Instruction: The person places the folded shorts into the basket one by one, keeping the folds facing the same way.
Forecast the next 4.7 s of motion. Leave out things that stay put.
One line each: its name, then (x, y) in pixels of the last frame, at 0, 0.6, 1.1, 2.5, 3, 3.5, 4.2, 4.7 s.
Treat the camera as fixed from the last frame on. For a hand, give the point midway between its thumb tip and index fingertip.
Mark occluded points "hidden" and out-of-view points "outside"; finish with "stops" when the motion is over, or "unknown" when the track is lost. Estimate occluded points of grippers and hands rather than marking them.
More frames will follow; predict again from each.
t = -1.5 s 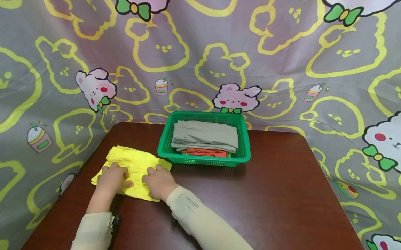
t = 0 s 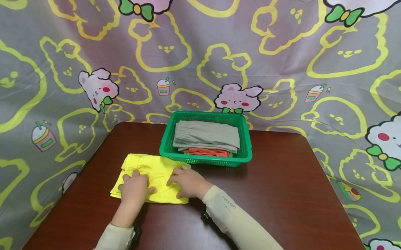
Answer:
folded yellow shorts: (154, 178) (162, 180) (169, 181) (185, 182) (189, 182) (194, 182) (201, 183) (203, 183)
left hand: (151, 190) (159, 191) (164, 193) (180, 196) (184, 196) (189, 197) (198, 198) (200, 199)
right hand: (172, 192) (182, 195) (188, 195) (205, 195) (209, 196) (214, 196) (223, 196) (224, 197)

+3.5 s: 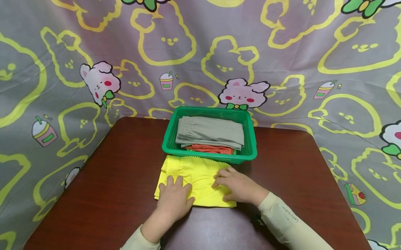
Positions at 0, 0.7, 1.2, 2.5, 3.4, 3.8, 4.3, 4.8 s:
folded yellow shorts: (197, 181) (204, 181) (206, 181) stops
left hand: (192, 195) (201, 197) (203, 197) (196, 189) (187, 174) (180, 171) stops
right hand: (217, 195) (226, 195) (228, 196) (230, 195) (229, 188) (236, 181) (243, 181) (240, 182)

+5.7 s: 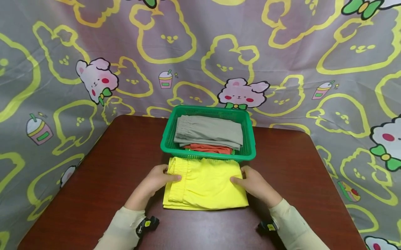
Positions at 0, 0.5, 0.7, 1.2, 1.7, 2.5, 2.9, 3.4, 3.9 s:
folded yellow shorts: (205, 183) (203, 183) (202, 184) (203, 184) (203, 185) (206, 174) (207, 163) (211, 149) (212, 137)
left hand: (176, 176) (178, 172) (178, 173) (177, 172) (175, 173) (172, 163) (174, 150) (177, 136) (180, 125)
right hand: (236, 178) (227, 178) (226, 179) (227, 182) (229, 182) (234, 169) (239, 158) (242, 144) (243, 134)

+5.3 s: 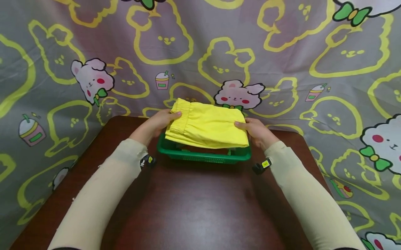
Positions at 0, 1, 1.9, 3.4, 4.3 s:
right hand: (235, 122) (234, 125) (236, 123) (231, 126) (229, 128)

